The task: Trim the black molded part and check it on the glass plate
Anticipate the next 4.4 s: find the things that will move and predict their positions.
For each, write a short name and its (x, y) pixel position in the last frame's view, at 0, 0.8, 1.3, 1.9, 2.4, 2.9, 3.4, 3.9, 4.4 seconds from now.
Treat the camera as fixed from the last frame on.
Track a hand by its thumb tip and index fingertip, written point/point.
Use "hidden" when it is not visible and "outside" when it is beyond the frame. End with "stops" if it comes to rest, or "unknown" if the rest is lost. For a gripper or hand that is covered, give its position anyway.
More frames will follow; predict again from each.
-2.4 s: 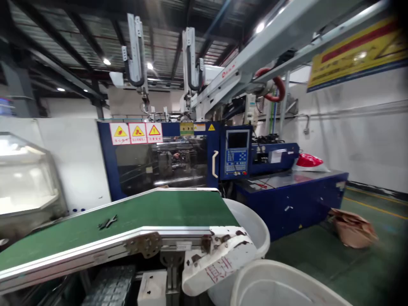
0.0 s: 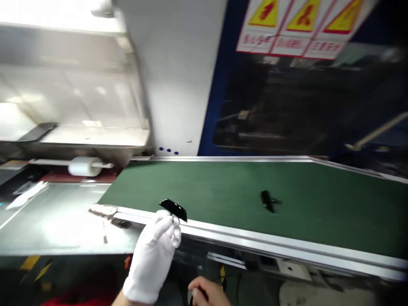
black molded part: (173, 209) outside outside (15, 218) (34, 240) outside outside outside outside
cream-handled craft knife: (105, 231) (105, 231) (105, 231) (105, 231) (105, 231) (105, 231) (105, 231) (106, 223) hidden
left hand: (175, 217)/(167, 219) outside outside/(20, 255) (18, 211)/(27, 212) (32, 232)/(49, 233) outside outside/(0, 270) outside/(1, 254) outside

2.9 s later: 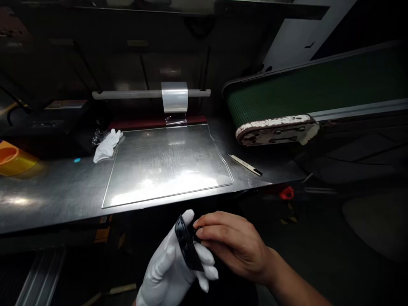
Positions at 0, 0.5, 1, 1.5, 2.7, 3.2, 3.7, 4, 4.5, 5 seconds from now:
black molded part: (188, 244) (192, 233) (170, 214) (173, 224) (180, 232) (179, 230) (179, 230) (179, 229) (181, 228) (177, 226)
cream-handled craft knife: (245, 165) (245, 165) (238, 160) hidden (193, 224) (194, 225) (194, 226) (194, 223) (195, 224) (197, 229)
left hand: (173, 240)/(188, 214) (188, 230)/(196, 218) (165, 211)/(177, 199) (166, 224)/(178, 208) (182, 223)/(185, 215) (180, 221)/(181, 216) (179, 221)/(177, 214) (179, 222)/(180, 214) (182, 220)/(183, 216) (180, 219)/(177, 212)
right hand: (206, 243)/(197, 236) (206, 234)/(201, 223) (239, 164)/(240, 160) unknown

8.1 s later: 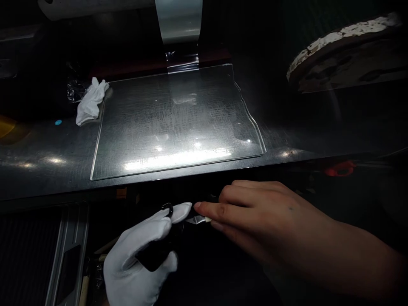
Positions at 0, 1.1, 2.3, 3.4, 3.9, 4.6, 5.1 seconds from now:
black molded part: (156, 249) (162, 254) (186, 238) (184, 242) (173, 249) (180, 231) (181, 218)
cream-handled craft knife: (203, 219) (205, 219) (202, 208) (213, 188) (209, 187) (216, 204) (207, 222)
left hand: (177, 244)/(163, 223) (175, 249)/(167, 225) (184, 233)/(201, 214) (177, 225)/(199, 221) (164, 233)/(191, 224) (171, 222)/(190, 203) (185, 226)/(176, 203)
right hand: (218, 222)/(198, 212) (219, 222)/(200, 212) (218, 214)/(196, 196) (225, 199)/(202, 178) (214, 196)/(196, 186) (201, 224)/(201, 220) (190, 215)/(188, 225)

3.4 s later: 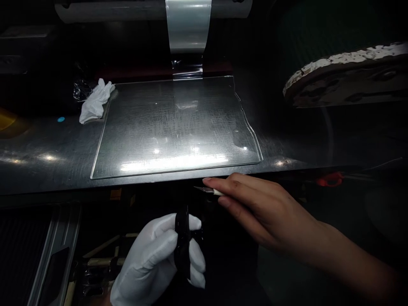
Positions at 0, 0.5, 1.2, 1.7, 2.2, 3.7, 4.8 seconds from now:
black molded part: (184, 242) (174, 249) (180, 232) (181, 220) (158, 222) (166, 232) (168, 231)
cream-handled craft knife: (214, 191) (210, 190) (215, 207) (206, 225) (217, 210) (204, 219) (207, 225)
left hand: (178, 225)/(199, 223) (165, 233)/(191, 224) (172, 222)/(191, 205) (184, 228)/(177, 204) (153, 220)/(160, 202) (164, 238)/(169, 212) (170, 239)/(172, 212)
right hand: (224, 202)/(204, 181) (215, 198)/(197, 189) (201, 225)/(200, 222) (189, 216)/(186, 228) (225, 223)/(204, 204) (216, 227)/(203, 214) (217, 232)/(215, 234)

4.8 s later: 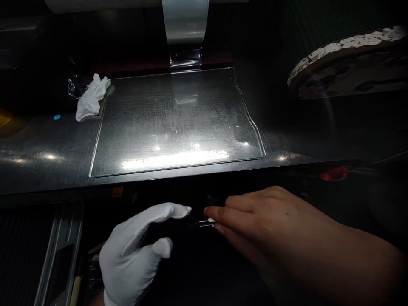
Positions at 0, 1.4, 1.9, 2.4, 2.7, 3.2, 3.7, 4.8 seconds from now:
black molded part: (167, 230) hidden (141, 199) (160, 224) (181, 224) (190, 226) (195, 224) (189, 227)
cream-handled craft knife: (208, 223) hidden (261, 122) (271, 125) stops

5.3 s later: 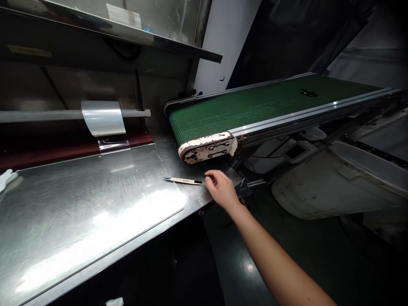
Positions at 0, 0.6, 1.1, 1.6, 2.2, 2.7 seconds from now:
cream-handled craft knife: (184, 181) (175, 187) outside outside outside outside
right hand: (208, 181)/(203, 179) (173, 191)/(168, 182) outside outside outside outside

